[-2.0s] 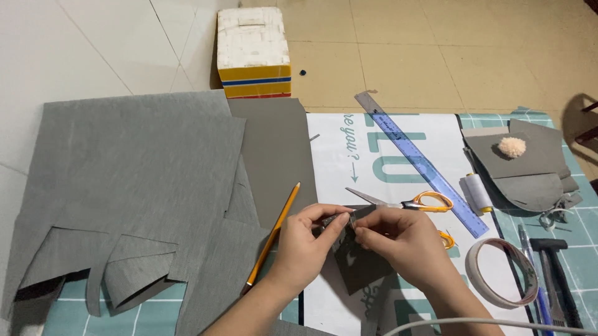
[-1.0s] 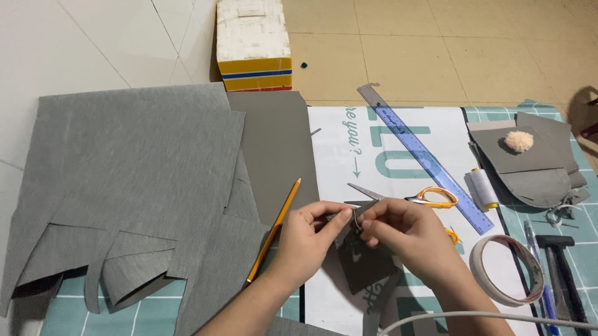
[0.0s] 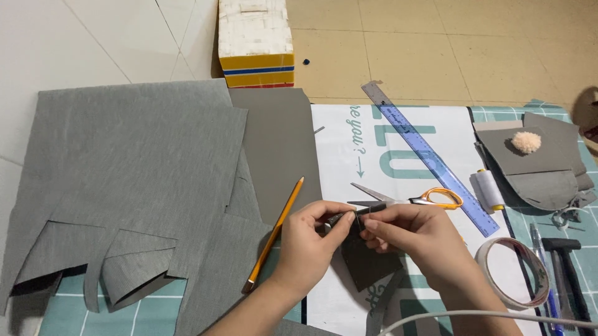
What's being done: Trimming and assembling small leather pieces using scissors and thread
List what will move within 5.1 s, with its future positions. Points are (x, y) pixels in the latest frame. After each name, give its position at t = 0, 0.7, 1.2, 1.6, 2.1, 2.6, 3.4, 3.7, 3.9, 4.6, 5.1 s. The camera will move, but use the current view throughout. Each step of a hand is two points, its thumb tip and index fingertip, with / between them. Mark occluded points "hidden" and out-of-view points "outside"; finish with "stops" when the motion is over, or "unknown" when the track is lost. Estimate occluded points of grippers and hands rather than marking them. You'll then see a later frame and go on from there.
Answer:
small gray leather piece with flowers: (368, 252) (351, 230) (347, 258) stops
orange-handled scissors: (404, 203) (404, 203) (409, 211) (406, 222) (406, 225) (444, 266) (377, 266) (376, 256) (376, 255) (381, 244) (419, 214)
sewing needle: (358, 221) (355, 205) (334, 192) (327, 187) (327, 185) (325, 181) (336, 187) (337, 189) (338, 190) (337, 190) (330, 182)
left hand: (351, 215)/(355, 212) (362, 226)/(362, 216) (338, 203)/(343, 198) (332, 199)/(338, 193) (331, 198)/(337, 193) (332, 196)/(338, 192) (344, 206)/(351, 200) (350, 209)/(357, 200) (349, 209)/(356, 198) (344, 206)/(351, 201) (327, 199)/(331, 193)
right hand: (367, 224)/(362, 228) (368, 222)/(364, 211) (428, 232)/(430, 200) (427, 224)/(445, 221) (426, 248)/(436, 226) (434, 268)/(411, 274) (382, 255)/(370, 310) (384, 248)/(370, 301) (384, 244)/(375, 304) (389, 244)/(383, 296) (422, 242)/(454, 228)

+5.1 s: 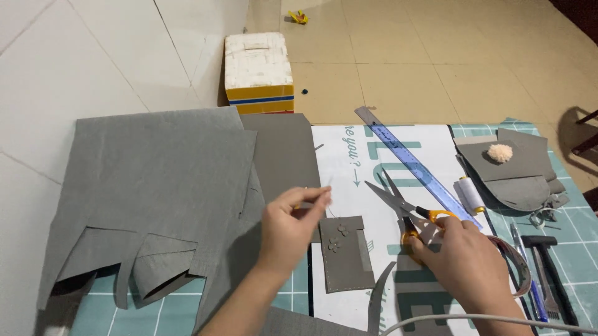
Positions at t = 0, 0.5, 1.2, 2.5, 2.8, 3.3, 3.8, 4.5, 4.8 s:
left hand: (328, 198)/(330, 194) (339, 224)/(338, 226) (342, 217)/(332, 210) (343, 213)/(339, 216) (336, 209)/(335, 215) (339, 210)/(337, 217) (349, 213)/(346, 216) (347, 212)/(346, 208) (343, 210)/(344, 206)
right hand: (413, 238)/(440, 227) (362, 231)/(362, 215) (359, 205)/(369, 184) (350, 214)/(347, 213) (349, 213)/(346, 212) (355, 209)/(351, 210) stops

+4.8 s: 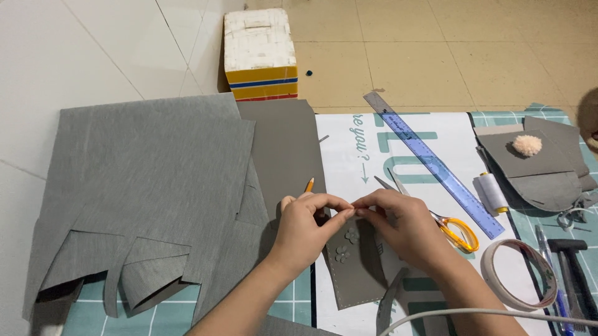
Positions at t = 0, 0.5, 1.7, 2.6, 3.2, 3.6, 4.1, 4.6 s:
left hand: (350, 213)/(351, 209) (348, 211)/(350, 207) (347, 212)/(345, 216) (342, 214)/(343, 215) (329, 214)/(328, 217) (327, 215)/(325, 220) (328, 214)/(325, 220) (336, 211)/(341, 207)
right hand: (364, 214)/(355, 210) (354, 220)/(351, 216) (359, 220)/(358, 207) (362, 222)/(365, 216) (368, 223)/(374, 220) (368, 224)/(373, 223) (367, 223)/(371, 218) (366, 221)/(361, 214)

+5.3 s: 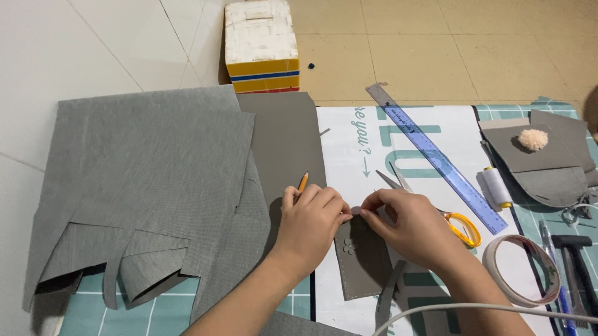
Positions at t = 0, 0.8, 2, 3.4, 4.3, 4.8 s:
orange-handled scissors: (441, 216) (441, 216) (413, 279) (399, 273) (399, 275) (445, 223)
left hand: (346, 214)/(343, 217) (354, 223)/(356, 215) (354, 216)/(357, 220) (342, 222)/(342, 231) (343, 221)/(342, 231) (347, 208)/(351, 210)
right hand: (367, 216)/(365, 212) (369, 215)/(363, 210) (448, 289)/outside (413, 278)/(417, 323) (410, 282)/(423, 325) (438, 253)/(467, 254)

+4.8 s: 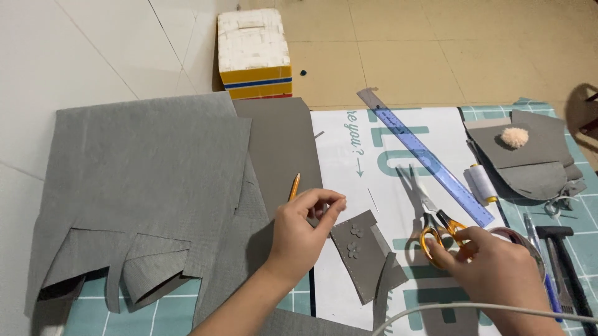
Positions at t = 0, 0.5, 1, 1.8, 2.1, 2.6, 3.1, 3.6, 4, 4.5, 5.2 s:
small gray leather piece with flowers: (366, 255) (366, 255) (366, 255) (369, 254) (367, 257) (364, 242) (358, 241) (363, 244) (366, 245) (352, 237) (350, 240)
orange-handled scissors: (431, 211) (458, 223) stops
left hand: (341, 203)/(345, 204) (354, 216)/(356, 215) (348, 208)/(356, 210) (356, 235)/(352, 234) (353, 219)/(349, 234) (348, 212)/(350, 221) (338, 207)/(342, 220) (335, 207)/(349, 209) (343, 223)/(351, 220) (328, 238)/(356, 228) (352, 236)/(362, 227)
right hand: (429, 245)/(455, 245) (381, 223)/(372, 202) (471, 200)/(475, 204) (399, 210)/(396, 196) (363, 222)/(368, 221) (368, 210)/(370, 219) (508, 155)/(491, 184) (371, 224)/(383, 228) (502, 167)/(498, 169) (400, 203)/(398, 193) (390, 209)/(384, 204)

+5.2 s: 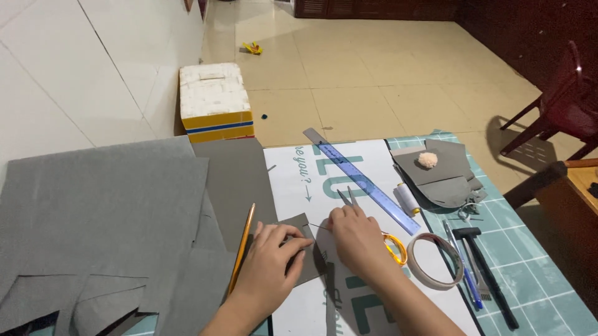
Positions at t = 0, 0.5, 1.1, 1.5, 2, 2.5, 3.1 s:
spool of white thread: (408, 198) (403, 196) (298, 230) (301, 238) (315, 245) (341, 224) (325, 238)
left hand: (302, 253)/(311, 244) (297, 248)/(308, 240) (301, 241)/(303, 228) (313, 249)/(311, 227) (310, 257)/(303, 261) (265, 221)/(270, 226) (279, 227)/(281, 237)
right hand: (338, 228)/(333, 225) (403, 197)/(413, 201) (310, 242)/(307, 229) (316, 245)/(313, 235) (334, 246)/(329, 235) (360, 216)/(349, 218) (371, 235)/(366, 221)

